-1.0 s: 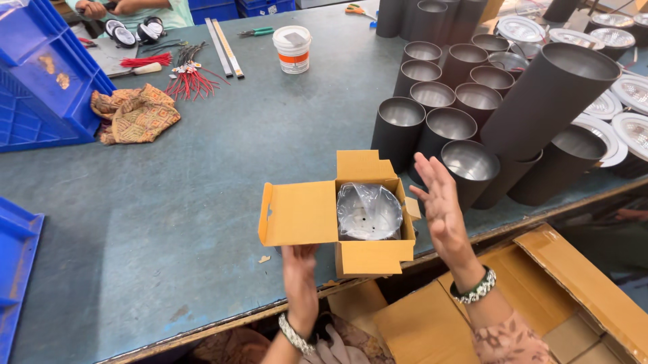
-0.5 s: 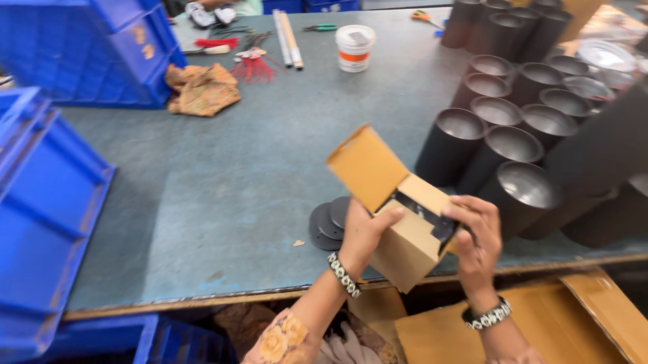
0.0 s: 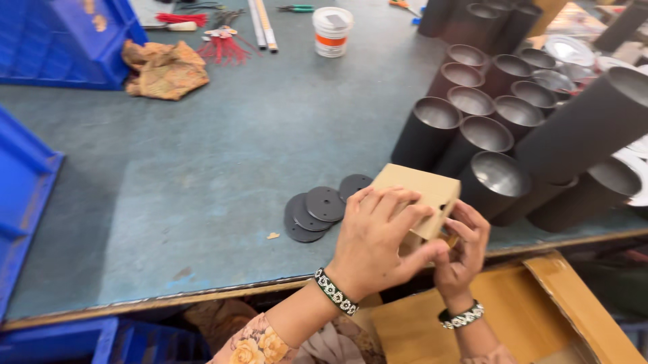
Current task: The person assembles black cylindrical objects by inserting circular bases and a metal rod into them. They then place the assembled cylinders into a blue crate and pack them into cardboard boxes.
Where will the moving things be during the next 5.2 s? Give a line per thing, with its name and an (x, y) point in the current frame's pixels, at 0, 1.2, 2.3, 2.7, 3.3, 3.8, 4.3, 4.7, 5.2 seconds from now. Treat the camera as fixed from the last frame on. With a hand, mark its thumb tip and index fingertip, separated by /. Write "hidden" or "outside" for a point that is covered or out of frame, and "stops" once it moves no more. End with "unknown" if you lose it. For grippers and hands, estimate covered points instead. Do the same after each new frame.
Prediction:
small brown cardboard box: (410, 205) (393, 212) (369, 228) (559, 291) outside outside outside outside (627, 298)
left hand: (437, 249)/(426, 212) (413, 258)/(418, 226) (347, 249)/(352, 233) (337, 249)/(336, 230) (346, 254)/(346, 244) (357, 270)/(361, 258) (356, 271)/(355, 265) (354, 277)/(354, 271) (350, 273)/(352, 272)
right hand: (436, 241)/(447, 219) (421, 257)/(428, 236) (381, 257)/(380, 197) outside/(646, 280) outside outside outside outside outside

